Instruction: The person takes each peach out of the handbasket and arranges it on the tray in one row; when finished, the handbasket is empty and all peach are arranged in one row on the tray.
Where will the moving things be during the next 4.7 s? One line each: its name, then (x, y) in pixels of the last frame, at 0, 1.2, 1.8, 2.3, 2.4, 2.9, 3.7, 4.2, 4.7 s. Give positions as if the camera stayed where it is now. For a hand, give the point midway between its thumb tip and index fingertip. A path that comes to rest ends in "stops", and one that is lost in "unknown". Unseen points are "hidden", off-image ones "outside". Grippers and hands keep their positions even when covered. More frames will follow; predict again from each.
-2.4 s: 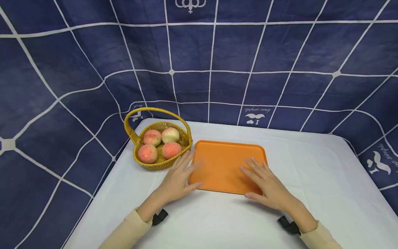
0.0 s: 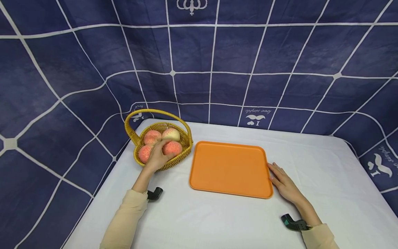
pink peach: (173, 149) (208, 152) (246, 160) (257, 164) (258, 164) (261, 166) stops
left hand: (170, 148) (207, 152) (247, 158) (259, 162) (260, 163) (264, 165) (262, 166) (245, 166) (229, 171)

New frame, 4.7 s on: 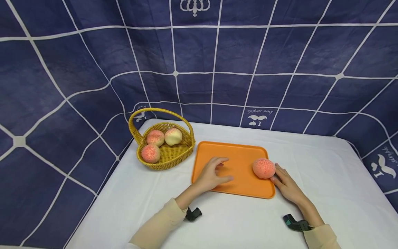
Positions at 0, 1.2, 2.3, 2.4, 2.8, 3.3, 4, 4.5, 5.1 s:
pink peach: (264, 168) (257, 163) stops
left hand: (231, 170) (258, 164) (259, 163) (257, 162) (240, 167) (170, 148) (145, 148) (147, 153) (149, 153)

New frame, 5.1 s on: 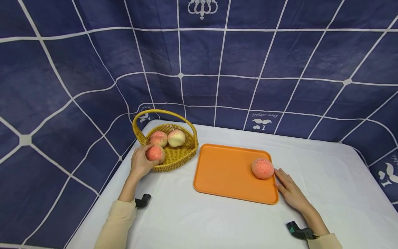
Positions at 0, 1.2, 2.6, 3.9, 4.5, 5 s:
pink and yellow peach: (155, 154) (168, 148) (243, 165) stops
left hand: (152, 154) (164, 148) (243, 163) (237, 163) (178, 134) (174, 131)

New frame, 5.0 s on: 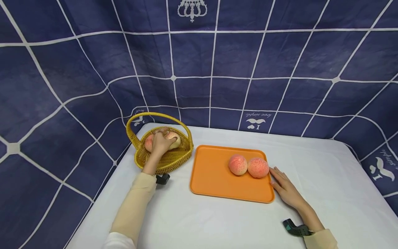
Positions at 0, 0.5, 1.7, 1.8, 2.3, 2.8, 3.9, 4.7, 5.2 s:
pale yellow blushed peach: (173, 140) (173, 142) (175, 143) (174, 141) (179, 147) (208, 156) (219, 163) stops
left hand: (169, 133) (168, 137) (171, 141) (170, 141) (177, 148) (208, 158) (218, 164) (217, 163) (203, 154)

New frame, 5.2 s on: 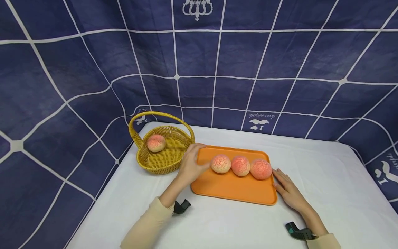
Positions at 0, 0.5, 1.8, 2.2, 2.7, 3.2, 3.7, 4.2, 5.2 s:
pink and yellow peach: (156, 143) (156, 142) (162, 142) (164, 143) (165, 142) (184, 152) (198, 163) (200, 162) (202, 160)
left hand: (206, 155) (156, 136) (157, 140) (159, 141) (161, 141) (181, 154) (195, 164) (197, 162) (198, 162)

